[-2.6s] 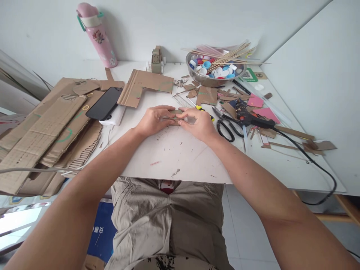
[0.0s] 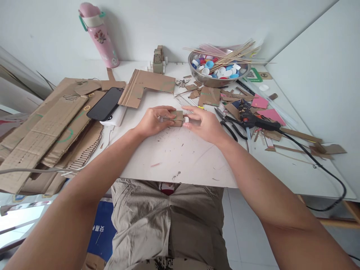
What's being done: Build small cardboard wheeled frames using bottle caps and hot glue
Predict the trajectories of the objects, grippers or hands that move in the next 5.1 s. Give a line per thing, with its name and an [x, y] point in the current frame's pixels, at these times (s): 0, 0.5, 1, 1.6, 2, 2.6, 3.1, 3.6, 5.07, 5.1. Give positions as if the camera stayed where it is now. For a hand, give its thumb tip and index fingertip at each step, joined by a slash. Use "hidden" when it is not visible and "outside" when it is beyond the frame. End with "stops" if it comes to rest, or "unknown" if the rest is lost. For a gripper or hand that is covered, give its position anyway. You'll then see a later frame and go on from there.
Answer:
right hand: [180, 123]/[175, 110] [189, 111]/[187, 113] [178, 123]/[177, 118] [176, 121]/[179, 120] stops

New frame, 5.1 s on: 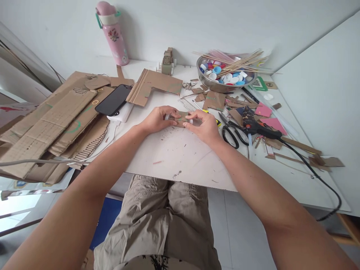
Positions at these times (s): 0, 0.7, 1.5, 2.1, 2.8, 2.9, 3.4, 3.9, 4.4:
right hand: [180, 123]/[185, 122] [183, 124]/[184, 124] [182, 123]/[178, 127] stops

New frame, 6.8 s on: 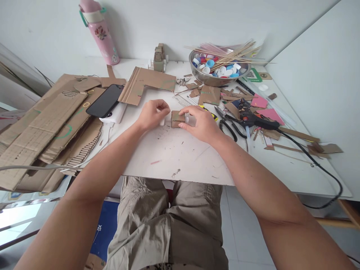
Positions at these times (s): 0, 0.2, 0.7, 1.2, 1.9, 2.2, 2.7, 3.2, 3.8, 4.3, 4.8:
black hot glue gun: [256, 121] [256, 121] [256, 121] [256, 121] [256, 121] [256, 121] [273, 105] [296, 84] [198, 109] stops
left hand: [167, 110]/[164, 113] [149, 84]/[147, 93] [167, 107]/[158, 87] [174, 127]/[174, 112] [175, 128]/[175, 110] [176, 129]/[175, 112] stops
right hand: [177, 124]/[175, 118] [177, 124]/[175, 118] [176, 124]/[175, 119] [175, 119]/[175, 119] [176, 108]/[175, 113] [177, 96]/[181, 109] unknown

